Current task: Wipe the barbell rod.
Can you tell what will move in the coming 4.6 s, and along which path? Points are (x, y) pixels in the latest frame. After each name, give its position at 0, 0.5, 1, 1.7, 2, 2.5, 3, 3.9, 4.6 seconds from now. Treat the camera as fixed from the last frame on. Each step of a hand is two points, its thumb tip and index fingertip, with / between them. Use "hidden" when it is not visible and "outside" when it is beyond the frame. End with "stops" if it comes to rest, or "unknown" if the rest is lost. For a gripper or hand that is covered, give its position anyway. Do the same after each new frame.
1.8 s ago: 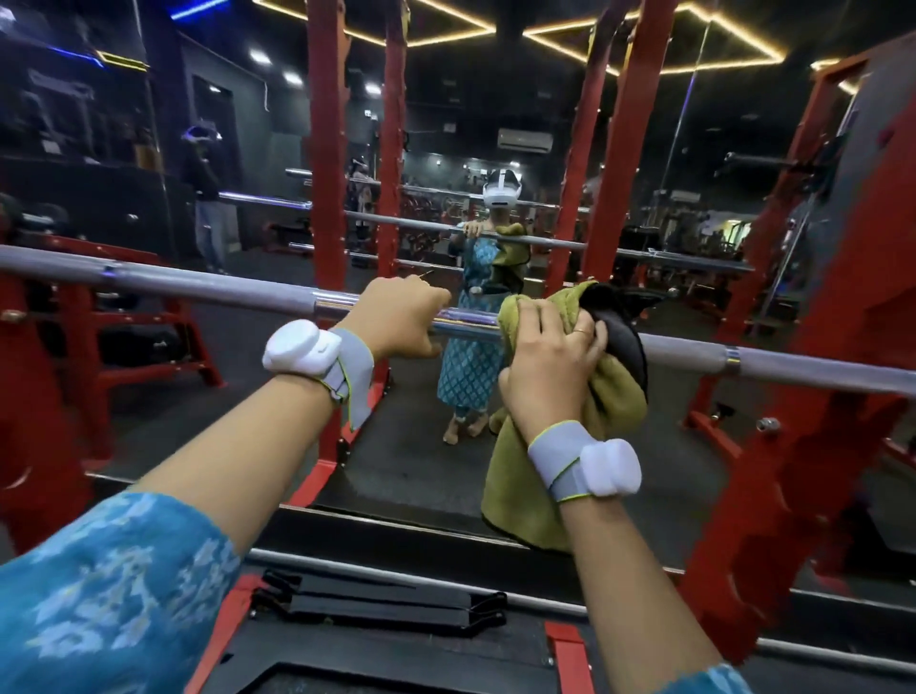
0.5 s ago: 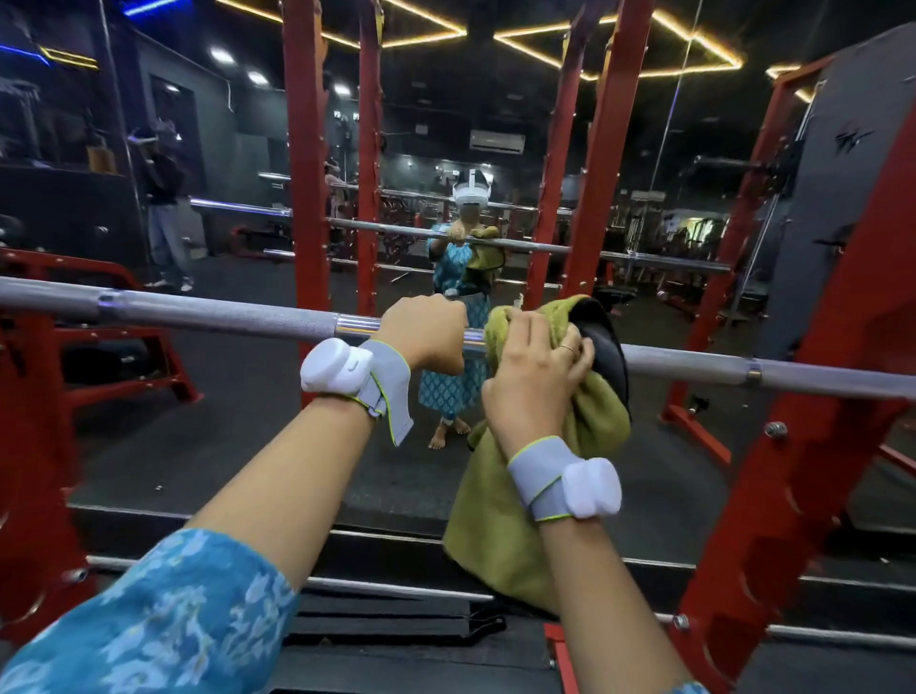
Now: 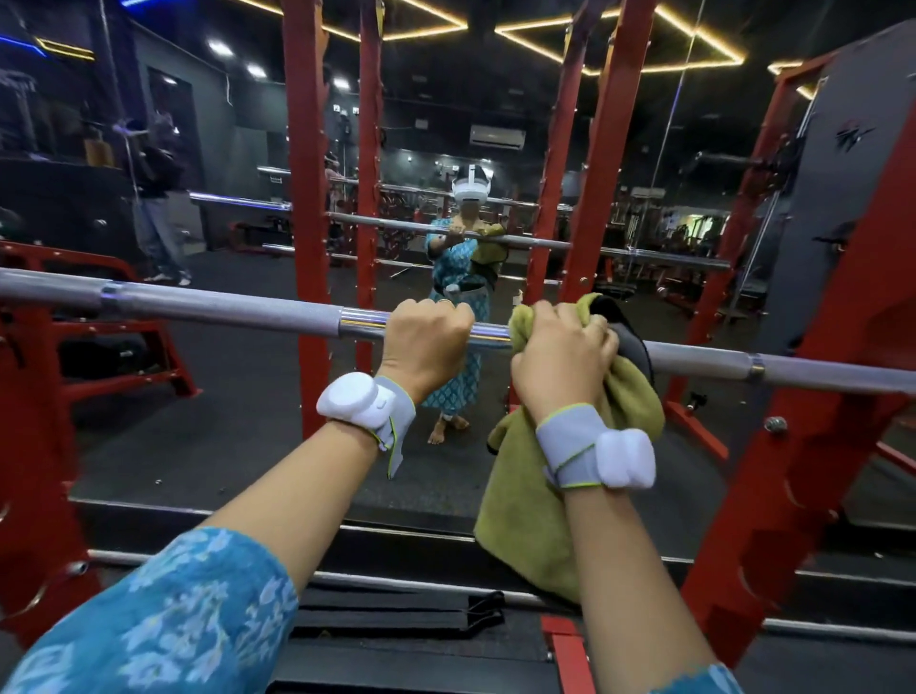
olive green cloth with black trim: (558, 436) (567, 436) (556, 423) (536, 443) (554, 423) (553, 436) (533, 448) (506, 406) (517, 418)
left hand: (429, 368)/(440, 351) (454, 350)/(434, 327) (420, 372)/(422, 347) (426, 372)/(425, 348) (427, 358)/(424, 333) (451, 349)/(438, 332) (432, 368)/(435, 352) (429, 364)/(435, 348) (356, 279)/(326, 306)
right hand: (534, 345)/(539, 312) (542, 339)/(543, 315) (534, 368)/(541, 322) (505, 338)/(508, 309) (532, 380)/(521, 319) (515, 356)/(501, 302) (487, 334)/(483, 309) (547, 283)/(547, 242) (500, 287)/(508, 303)

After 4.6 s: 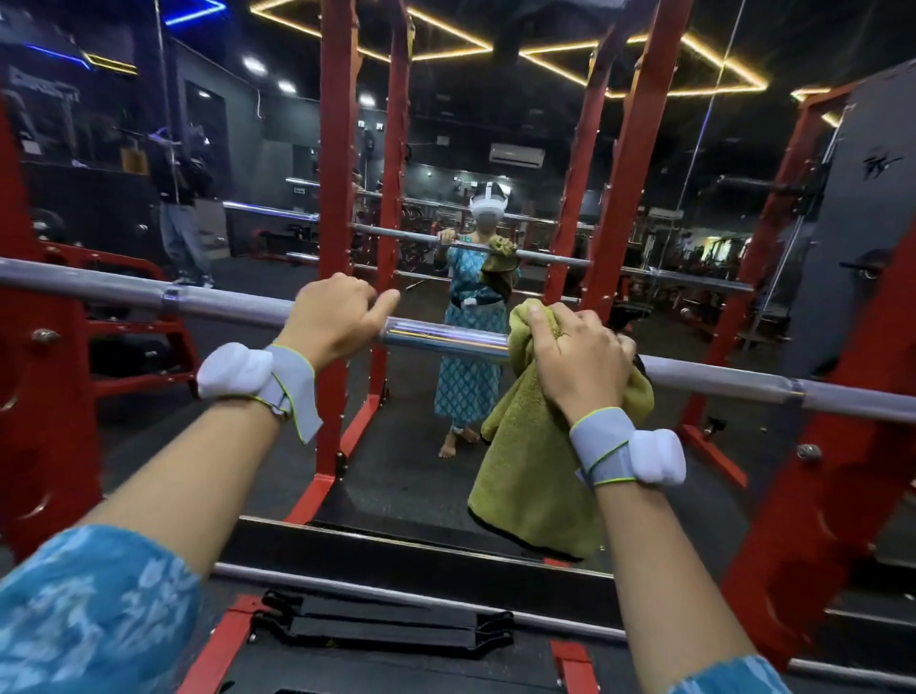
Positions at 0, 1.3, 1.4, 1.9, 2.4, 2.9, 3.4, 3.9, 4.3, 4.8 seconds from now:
olive green cloth with black trim: (550, 432) (478, 405) (449, 422) (490, 415) (457, 400) (442, 422) (430, 436) (428, 440) (468, 410) (488, 418)
left hand: (400, 291)/(366, 315) (376, 291)/(359, 307) (377, 287)/(358, 304) (367, 295)/(354, 315) (372, 289)/(354, 300) (377, 288)/(356, 299) (358, 305)/(348, 335) (372, 286)/(351, 295) (366, 289)/(347, 305) (365, 289)/(350, 312)
right hand: (538, 303)/(543, 319) (465, 319)/(483, 323) (446, 307)/(458, 325) (481, 322)/(499, 324) (434, 329)/(458, 313) (408, 344)/(434, 310) (397, 332)/(421, 313) (400, 322)/(423, 320) (443, 318)/(461, 322) (469, 329)/(485, 329)

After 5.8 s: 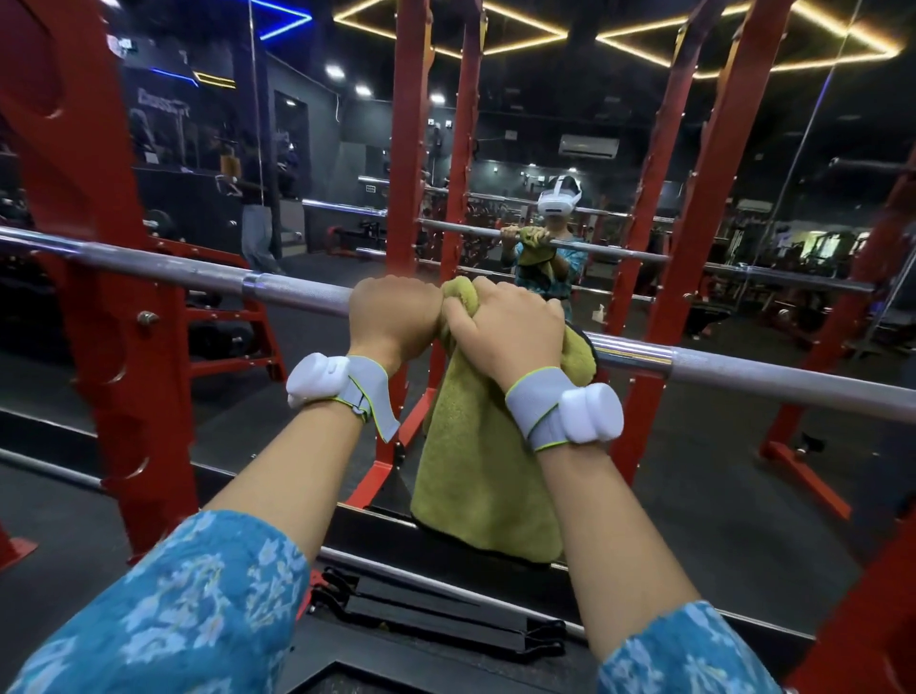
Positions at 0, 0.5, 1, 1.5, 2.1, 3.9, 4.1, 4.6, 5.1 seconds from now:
olive green cloth with black trim: (490, 429) (563, 440) (563, 445) (479, 429) (481, 399) hidden hidden hidden (570, 412)
left hand: (420, 288)/(408, 322) (421, 288)/(406, 321) (422, 290)/(409, 320) (422, 286)/(409, 319) (426, 288)/(406, 316) (429, 287)/(408, 315) (427, 287)/(407, 315) (421, 291)/(405, 328) (430, 293)/(420, 302)
right hand: (454, 296)/(477, 309) (556, 297)/(574, 326) (552, 291)/(580, 307) (468, 275)/(487, 287) (454, 318)/(485, 320) unknown

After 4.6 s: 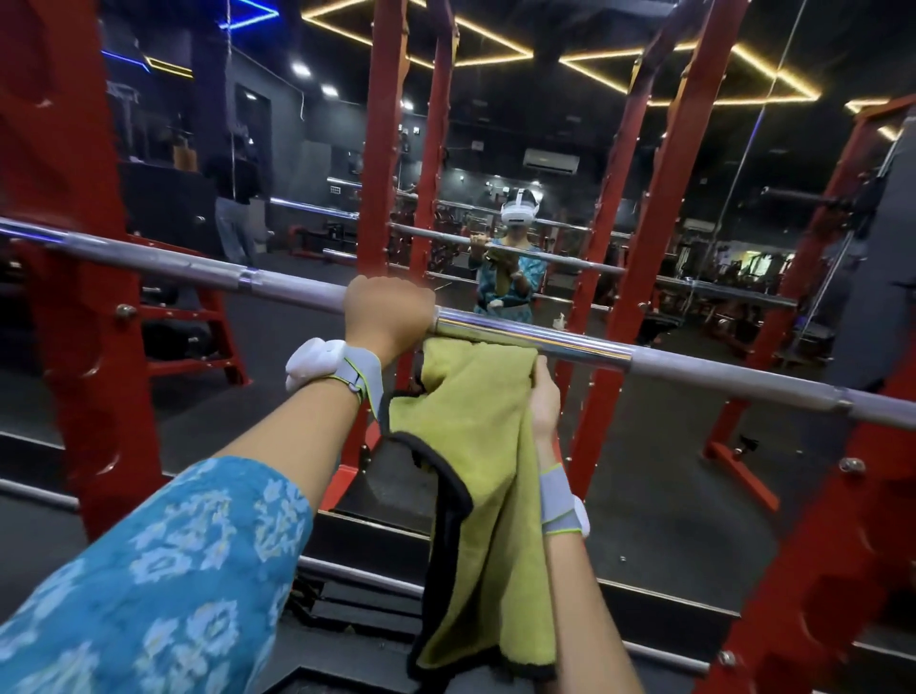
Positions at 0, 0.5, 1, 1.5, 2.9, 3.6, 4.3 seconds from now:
olive green cloth with black trim: hidden (548, 401) (465, 412) (418, 404) (290, 379) (264, 367) (283, 372)
left hand: (412, 292)/(395, 326) (423, 294)/(408, 303) (399, 283)/(379, 320) (324, 265)/(301, 296) (230, 253)/(223, 285) (202, 248)/(197, 283) (203, 244)/(203, 277)

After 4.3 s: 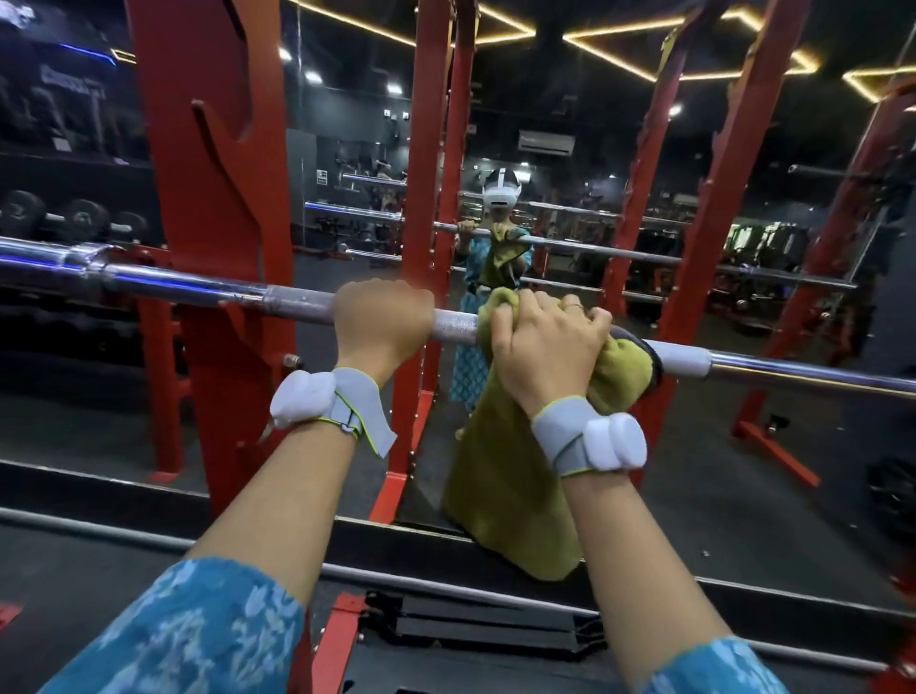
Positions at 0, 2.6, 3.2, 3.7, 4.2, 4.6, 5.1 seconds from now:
olive green cloth with black trim: (530, 432) hidden hidden (514, 447) (538, 416) (507, 425) (496, 425)

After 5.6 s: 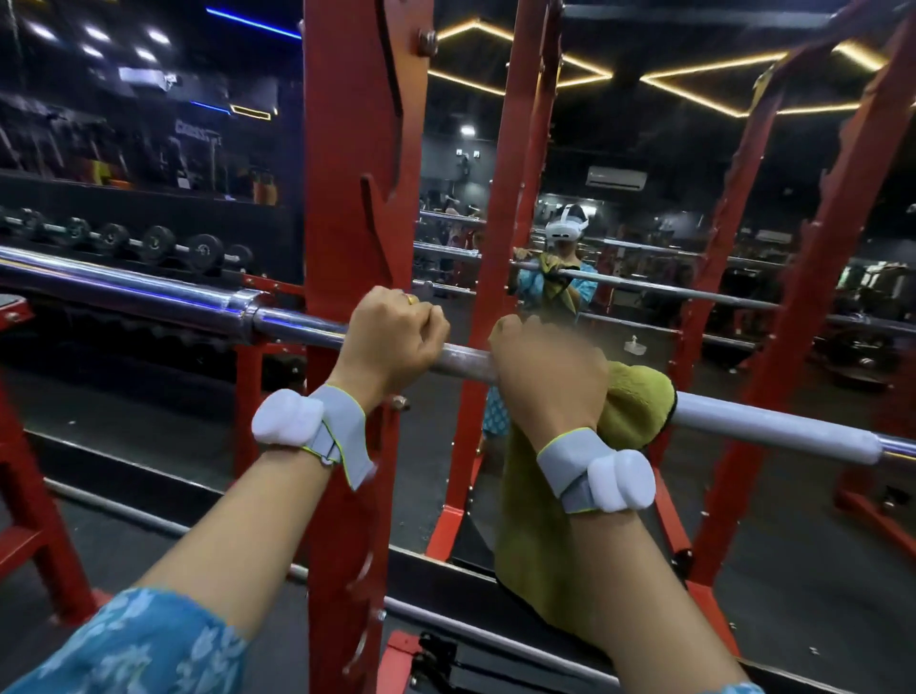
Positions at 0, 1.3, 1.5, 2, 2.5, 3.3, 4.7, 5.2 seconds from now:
olive green cloth with black trim: (565, 472) (416, 464) (436, 446) (412, 443) (422, 506) (413, 475) (396, 452) (404, 482)
left hand: (431, 304)/(413, 338) (368, 316)/(360, 349) stops
right hand: (520, 321)/(527, 354) (416, 353)/(432, 339) (428, 311)/(446, 338) (412, 362)/(420, 334) (454, 311)/(475, 319) (416, 329)/(431, 340) (409, 333)/(418, 321) (467, 393)/(468, 376)

